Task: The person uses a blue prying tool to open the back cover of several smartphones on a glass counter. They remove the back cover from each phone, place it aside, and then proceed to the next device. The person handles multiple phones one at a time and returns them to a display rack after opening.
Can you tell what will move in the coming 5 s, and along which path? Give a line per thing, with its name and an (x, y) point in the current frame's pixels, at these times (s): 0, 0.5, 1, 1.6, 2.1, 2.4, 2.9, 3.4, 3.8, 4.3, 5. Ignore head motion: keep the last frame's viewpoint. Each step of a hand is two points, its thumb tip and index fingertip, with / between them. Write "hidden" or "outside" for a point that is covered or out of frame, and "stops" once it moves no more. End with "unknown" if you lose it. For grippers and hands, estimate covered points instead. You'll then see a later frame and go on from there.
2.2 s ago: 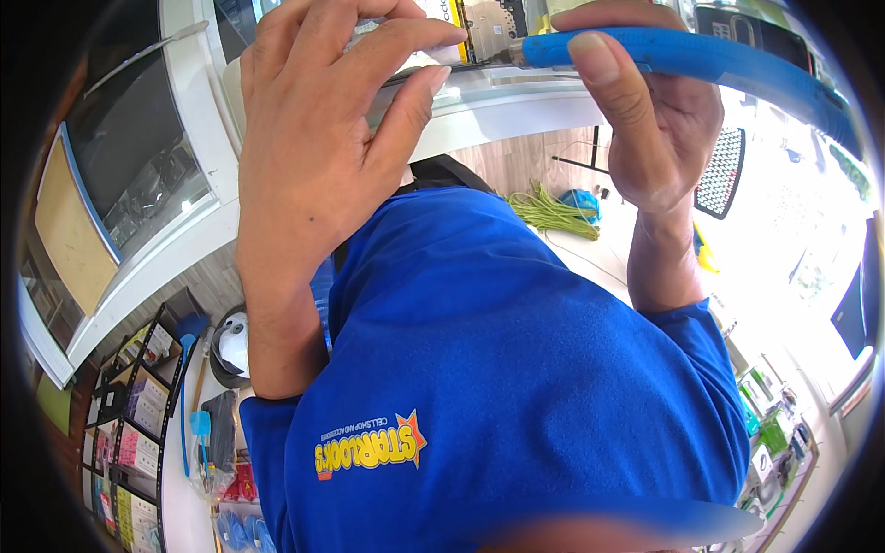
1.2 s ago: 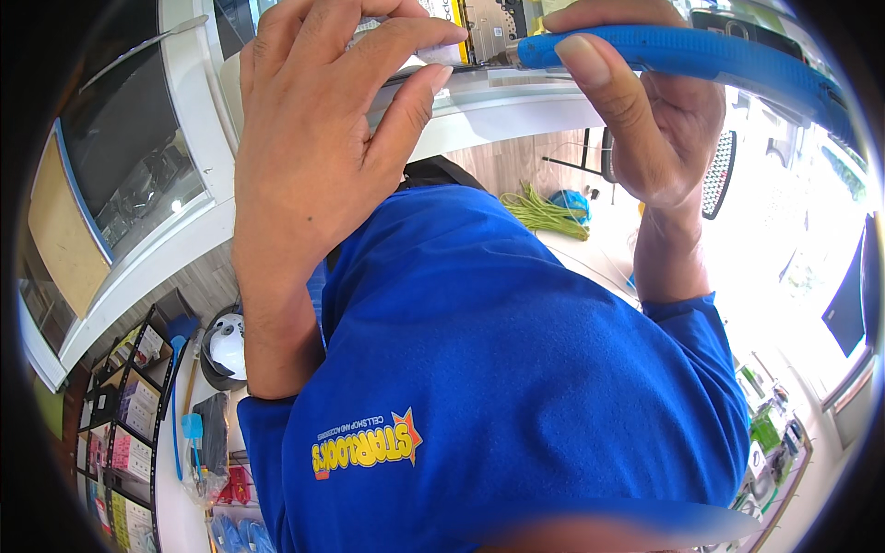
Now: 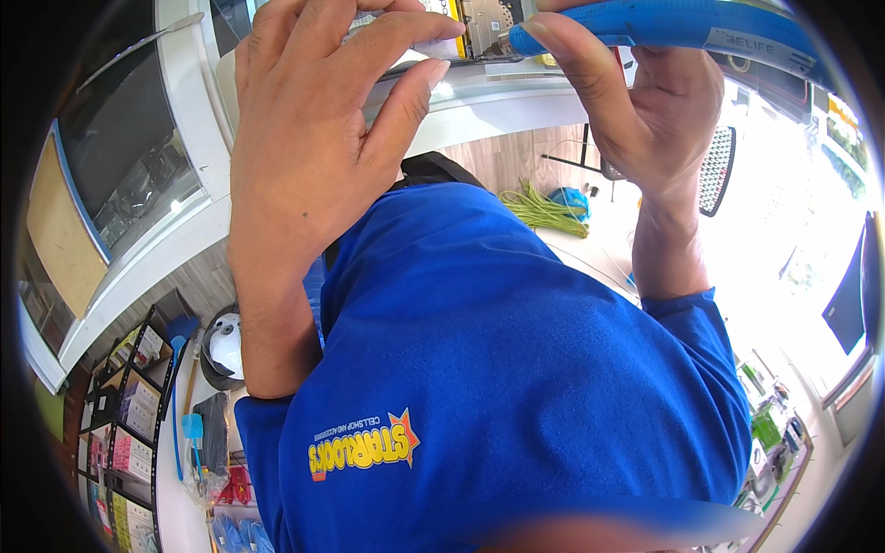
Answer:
blue pen-shaped tool: (678, 24) (674, 23) (684, 30) (618, 0) (778, 100) (740, 122) (698, 103) (694, 81) (682, 72) (652, 32) (627, 302)
smartphone body with white and yellow battery: (442, 28) (445, 24) (448, 20) (428, 18) (424, 19) (452, 12) (461, 14) (406, 34) (383, 35) (383, 25) (383, 25)
right hand: (526, 35)/(549, 11) (525, 37)/(548, 10) (521, 46)/(541, 17) (511, 46)/(517, 24) (782, 92)/(737, 48) (739, 108)/(702, 77) (657, 104)/(645, 80) (664, 89)/(649, 52) (640, 79)/(623, 41) outside (586, 272)/(600, 240)

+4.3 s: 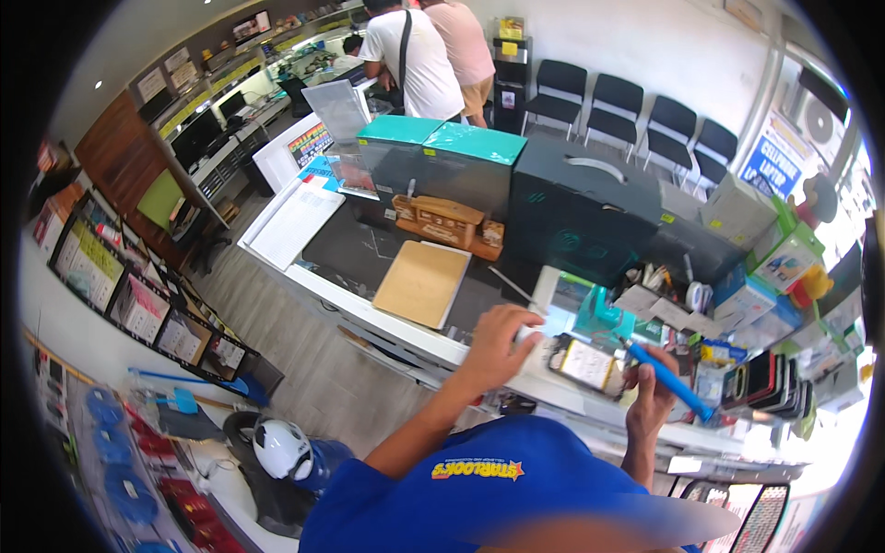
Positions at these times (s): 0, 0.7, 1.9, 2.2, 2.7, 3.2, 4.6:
blue pen-shaped tool: (669, 379) (636, 493) (715, 433) (700, 415) (691, 389) (706, 376) outside
smartphone body with white and yellow battery: (588, 365) (588, 365) (583, 354) (593, 358) (596, 364) (587, 357) (626, 368)
red phone back cover: (681, 379) (681, 379) (681, 379) (681, 379) (674, 383) (674, 378) (752, 530)
left hand: (537, 336)/(538, 321) (533, 369)/(536, 363) (583, 349)/(577, 316) (577, 369)/(586, 329) (584, 382)/(587, 339) (588, 353)/(573, 344) (633, 358)/(648, 341)
right hand: (644, 365)/(650, 347) (620, 463)/(630, 455) (695, 449)/(691, 446) (681, 419)/(680, 413) (684, 401)/(691, 398) (697, 394)/(699, 397) outside

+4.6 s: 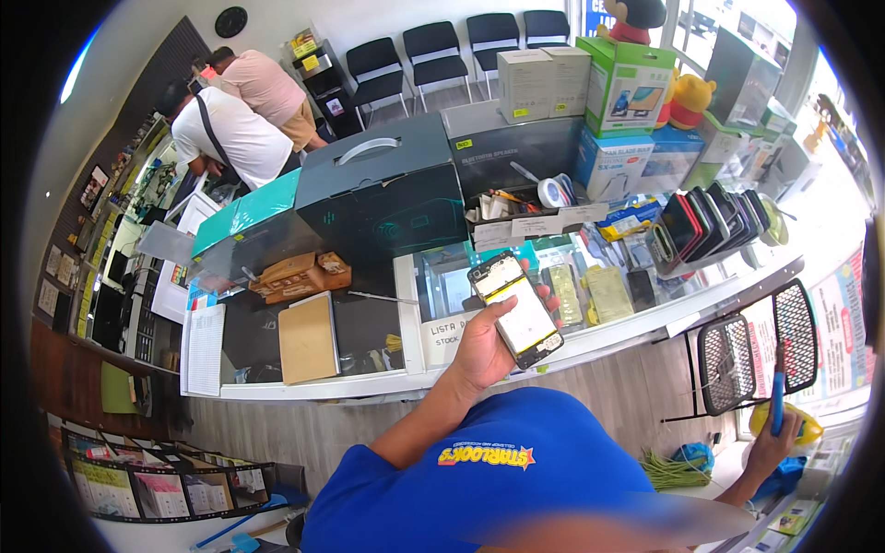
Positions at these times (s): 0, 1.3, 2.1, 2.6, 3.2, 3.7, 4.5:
blue pen-shaped tool: (777, 404) (499, 357) (582, 273) (566, 266) (533, 283) (534, 265) (526, 273)
smartphone body with white and yellow battery: (516, 310) (508, 305) (527, 302) (531, 298) (521, 295) (513, 287) (514, 287)
red phone back cover: (781, 359) (514, 287) (527, 296) (531, 293) (521, 290) (513, 281) (513, 281)
left hand: (513, 299)/(528, 267) (496, 273)/(521, 266) (484, 257)/(498, 241) (482, 267)/(491, 254) (488, 296)/(481, 250) (490, 298)/(470, 247) (478, 287)/(464, 243)
right hand: (779, 414)/(784, 411) (526, 349)/(527, 330) (565, 302)/(562, 297) (559, 293)/(559, 280) (532, 328)/(538, 270) (528, 323)/(531, 282) (526, 321)/(527, 273)

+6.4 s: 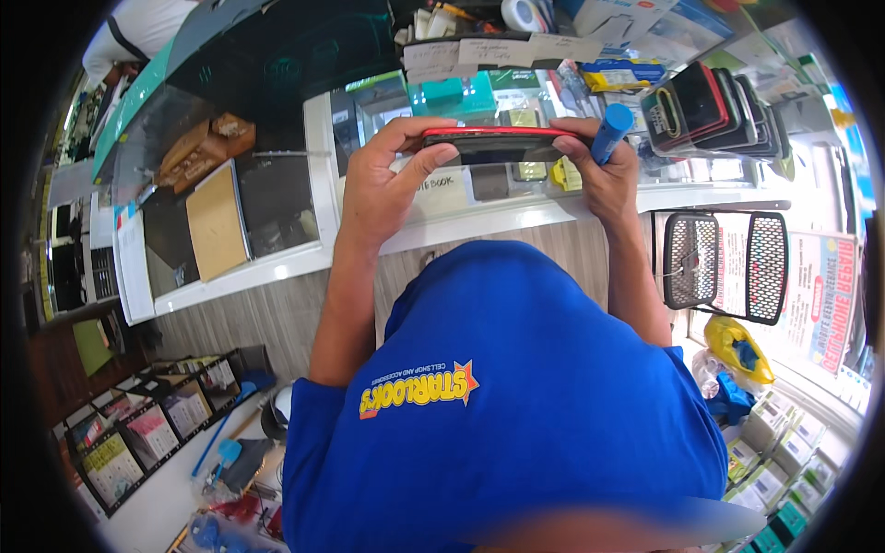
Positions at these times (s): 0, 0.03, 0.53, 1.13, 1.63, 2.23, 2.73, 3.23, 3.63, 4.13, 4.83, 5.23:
blue pen-shaped tool: (610, 135) (608, 138) (580, 152) (586, 132) (583, 120) (519, 120) (555, 91) (599, 123) (597, 124) (596, 124) (590, 134) (588, 133)
smartphone body with white and yellow battery: (498, 147) (496, 148) (488, 158) (493, 152) (489, 152) (456, 142) (501, 120) (540, 125) (536, 121) (540, 120) (541, 132) (503, 143)
red phone back cover: (498, 131) (495, 133) (487, 151) (492, 143) (489, 134) (439, 95) (462, 103) (538, 117) (530, 109) (533, 103) (537, 115) (523, 88)
left hand: (449, 145)/(445, 124) (449, 150)/(445, 127) (440, 173)/(439, 152) (440, 173)/(434, 157) (443, 159)/(430, 145) (428, 134)/(419, 120) (491, 146)/(485, 131) (500, 158)/(482, 145) (511, 139)/(498, 120) (525, 126)/(512, 108) (552, 132)/(546, 113) (477, 99)/(473, 79)
right hand: (552, 138)/(554, 120) (551, 143)/(554, 124) (545, 153)/(542, 132) (544, 147)/(547, 122) (534, 145)/(537, 125) (517, 148)/(528, 136) (512, 138)/(513, 120) (559, 128)/(538, 114) (548, 130)/(533, 117) (528, 137)/(529, 118) (515, 153)/(514, 130) (516, 152)/(516, 137)

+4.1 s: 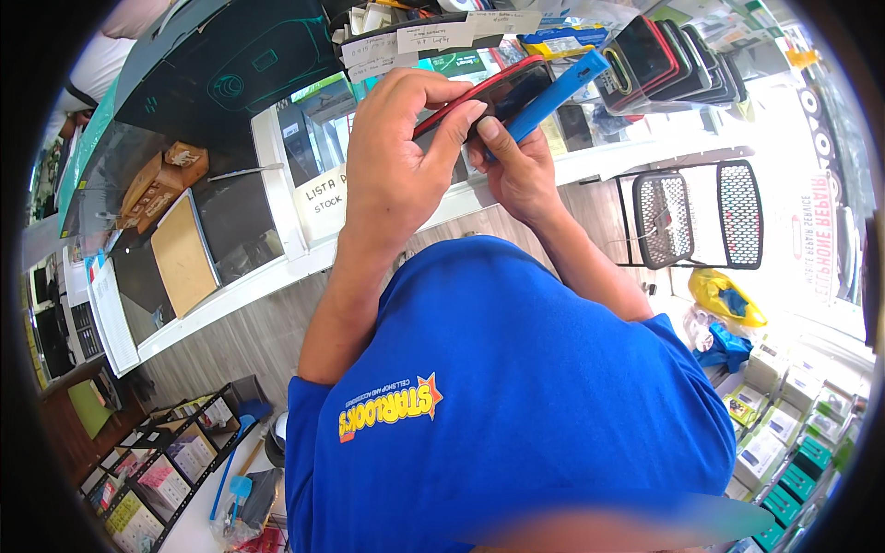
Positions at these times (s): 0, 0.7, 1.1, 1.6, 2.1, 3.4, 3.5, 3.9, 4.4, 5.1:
blue pen-shaped tool: (549, 100) (544, 110) (542, 110) (548, 92) (538, 87) (470, 109) (409, 122) (257, 192) (387, 167) (684, 163)
smartphone body with white and yellow battery: (491, 104) (493, 115) (457, 134) (466, 137) (467, 153) (403, 159) (364, 176) (258, 273) (338, 235) (734, 39)
red phone back cover: (481, 87) (487, 98) (470, 75) (434, 143) (438, 159) (385, 85) (333, 109) (205, 211) (352, 208) (740, 58)
small red SIM tray: hidden hidden hidden (368, 126) (400, 111) (340, 133) hidden hidden hidden hidden
left hand: (476, 111)/(460, 95) (505, 112)/(496, 93) (423, 91)/(417, 71) (354, 137)/(342, 133) (378, 112)/(379, 109) (321, 135)/(320, 133) (280, 154)/(289, 150) (174, 269)/(181, 216) (265, 206)/(265, 185) unknown
right hand: (481, 124)/(480, 104) (470, 141)/(466, 118) (471, 140)/(469, 126) (493, 121)/(480, 116) (489, 126)/(471, 125) (416, 158)/(410, 133) (376, 171)/(373, 145) (262, 270)/(263, 251) (377, 223)/(370, 191) (671, 177)/(657, 177)

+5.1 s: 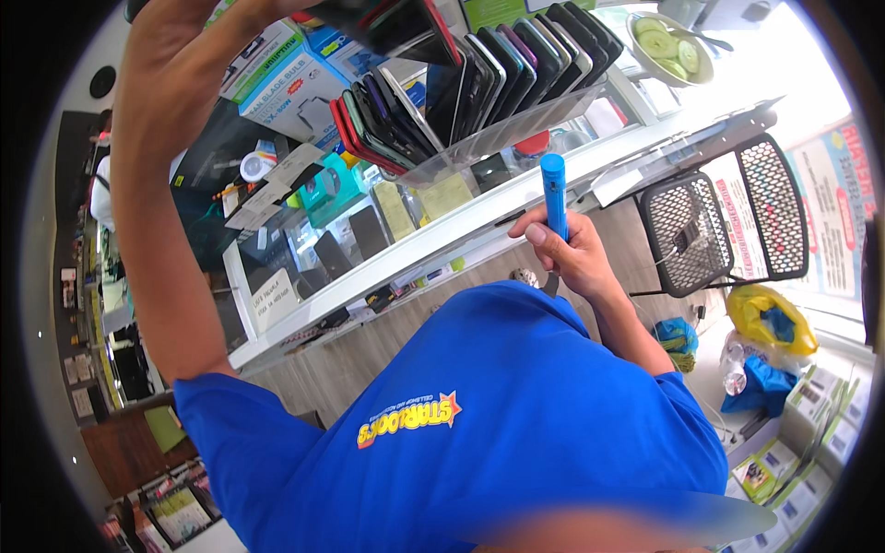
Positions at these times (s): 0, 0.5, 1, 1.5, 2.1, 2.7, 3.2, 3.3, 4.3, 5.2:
blue pen-shaped tool: (556, 200) (541, 192) (526, 180) (509, 55) (398, 87) (415, 88) (667, 46) (671, 56) (614, 96) (609, 99)
smartphone body with white and yellow battery: (387, 28) (428, 97) (424, 95) (420, 90) (439, 69) (445, 53) (462, 106) (459, 123) (435, 98) hidden
red phone back cover: (440, 30) (426, 97) (421, 93) (417, 88) (445, 30) (468, 49) (463, 95) (457, 125) (405, 79) hidden
left hand: (281, 3)/outside (393, 65)/(417, 54) (419, 92)/(417, 50) (452, 115)/(420, 32) (410, 136)/(373, 63) (405, 139)/(368, 66) (500, 87)/(489, 20) (502, 83)/(488, 26) (457, 103)/(441, 48) (548, 90)/(513, 36)
right hand: (525, 232)/(514, 235) (520, 227)/(513, 233) (508, 217)/(506, 226) (470, 92)/(460, 36) (420, 115)/(432, 39) (443, 110)/(438, 32) (620, 49)/(595, 43) (623, 56)/(597, 50) (570, 113)/(556, 118) (567, 116)/(552, 122)

